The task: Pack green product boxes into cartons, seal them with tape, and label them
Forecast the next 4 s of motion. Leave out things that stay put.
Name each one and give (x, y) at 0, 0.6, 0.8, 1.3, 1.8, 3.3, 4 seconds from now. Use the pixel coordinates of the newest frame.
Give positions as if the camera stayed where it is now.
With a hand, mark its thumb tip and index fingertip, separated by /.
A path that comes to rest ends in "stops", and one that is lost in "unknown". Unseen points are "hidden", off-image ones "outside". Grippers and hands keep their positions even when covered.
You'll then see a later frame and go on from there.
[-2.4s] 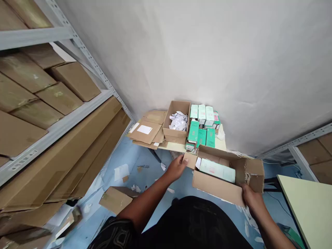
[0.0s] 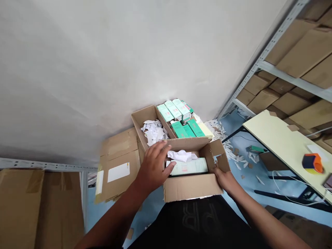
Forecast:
brown cardboard carton: (191, 170) (259, 155) (270, 154) (286, 136) (284, 131) (293, 127) (298, 124)
pale green product box: (189, 167) (258, 153) (271, 153) (286, 134) (283, 130) hidden hidden
crumpled white packing paper: (182, 156) (255, 143) (268, 144) (285, 127) (286, 126) hidden hidden
orange and blue tape dispenser: (312, 163) (312, 163) (312, 163) (312, 163) (312, 163) (304, 157) (305, 123)
left hand: (174, 163)/(174, 147) (243, 146)/(237, 145) (254, 140)/(248, 144) (274, 123)/(274, 118) (277, 126)/(276, 118) (281, 118)/(283, 119) (296, 112)/(291, 118)
right hand: (214, 168)/(210, 165) (282, 165)/(272, 164) (293, 166)/(285, 170) (305, 146)/(311, 145) (296, 138)/(297, 137) (302, 157)/(301, 159) (319, 119)/(321, 130)

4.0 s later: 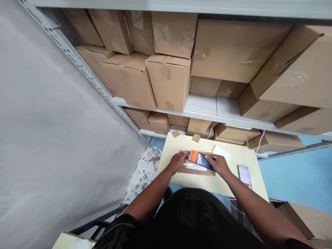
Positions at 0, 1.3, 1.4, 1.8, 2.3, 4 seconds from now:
orange and blue tape dispenser: (200, 160) (201, 162) (199, 162) (197, 163) (202, 161) (223, 166)
left hand: (186, 152)/(189, 156) (171, 157)/(172, 160) (171, 158)/(173, 160) (176, 159)/(175, 155) (188, 168)/(186, 155) (183, 157)/(183, 157)
right hand: (205, 156)/(213, 165) (204, 158)/(213, 167) (203, 158)/(212, 167) (200, 158)/(208, 166) (204, 155)/(213, 164) (213, 162)/(210, 162)

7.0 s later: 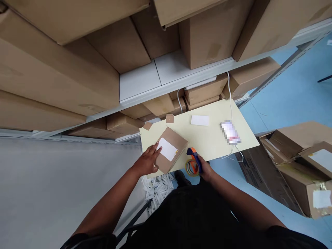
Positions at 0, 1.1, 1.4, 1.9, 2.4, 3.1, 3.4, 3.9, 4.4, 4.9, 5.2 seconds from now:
brown cardboard carton: (169, 150) (168, 141) (163, 147) (166, 143) (163, 149) (164, 144) (161, 151) (168, 151) (168, 149) (169, 147) (170, 147)
orange and blue tape dispenser: (193, 163) (194, 158) (191, 146) (192, 159) (188, 143) (190, 166) (189, 148) (192, 164) (207, 167) (209, 175) (213, 191)
left hand: (156, 168)/(161, 148) (182, 162)/(174, 145) (177, 161)/(174, 142) (182, 156)/(174, 138) (172, 172)/(170, 150) (184, 159)/(172, 143) (174, 166)/(172, 150) (183, 165)/(174, 147) (178, 165)/(173, 148) unknown
right hand: (197, 154)/(192, 158) (196, 147)/(190, 152) (191, 137)/(190, 144) (196, 151)/(189, 156) (185, 134)/(186, 139) (193, 156)/(188, 160) (189, 139)/(188, 144) (196, 156)/(189, 160) (204, 155)/(203, 162) (204, 163)/(203, 172) (207, 177)/(207, 188)

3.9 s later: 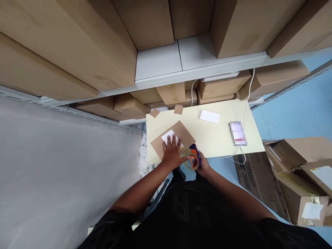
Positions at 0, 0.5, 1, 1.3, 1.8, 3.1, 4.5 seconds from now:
orange and blue tape dispenser: (193, 158) (209, 163) (209, 170) (210, 186) hidden (175, 58) (180, 53)
right hand: (199, 151)/(191, 153) (207, 151)/(205, 157) (206, 158)/(204, 166) (206, 172)/(204, 182) unknown

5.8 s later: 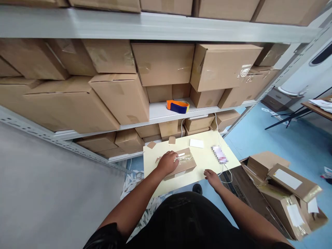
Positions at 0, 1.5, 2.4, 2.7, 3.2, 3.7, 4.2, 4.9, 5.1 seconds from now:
white shipping label: (197, 143) (199, 141) (207, 142) (218, 140) (206, 135) (181, 142) (184, 147) (193, 150) (193, 152)
left hand: (177, 160)/(179, 158) (194, 140)/(196, 139) (202, 145)/(202, 141) (201, 145)/(201, 141) (198, 133)/(195, 138) (171, 150)/(174, 153) (170, 159)/(172, 160) (183, 163)/(182, 166) (182, 165)/(182, 168)
right hand: (205, 171)/(203, 171) (208, 156)/(206, 158) (212, 139)/(214, 141) (222, 140)/(225, 146) (215, 133)/(214, 137) (179, 148)/(179, 149) (186, 156)/(187, 157) (195, 159)/(195, 159) (195, 160)/(194, 161)

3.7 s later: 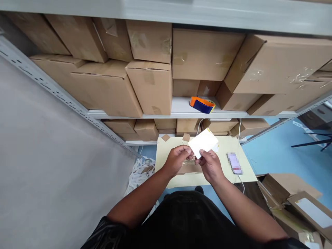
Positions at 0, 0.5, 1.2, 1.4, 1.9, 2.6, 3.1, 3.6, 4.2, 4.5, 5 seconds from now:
white shipping label: (203, 143) (208, 152) (219, 158) (218, 159) (218, 160) (219, 159) (219, 159) (219, 162) (205, 176) (198, 171) (194, 160)
label backing paper: hidden hidden hidden hidden hidden hidden hidden hidden hidden (184, 162) (119, 190)
left hand: (192, 150)/(193, 153) (191, 159)/(192, 161) (204, 167)/(202, 169) (203, 169)/(201, 172) (204, 170)/(201, 173) (203, 169)/(202, 172) (203, 171)/(202, 173) (204, 173)/(203, 174) (204, 172)/(202, 173) (189, 175)/(188, 177) (122, 197)/(123, 199)
right hand: (200, 149)/(198, 150) (208, 160)/(207, 161) (216, 165)/(215, 165) (216, 167)/(214, 167) (216, 169)/(215, 168) (216, 168)/(215, 167) (216, 168)/(214, 168) (216, 170)/(215, 170) (205, 173)/(205, 174) (205, 165)/(204, 168) (201, 156)/(202, 159)

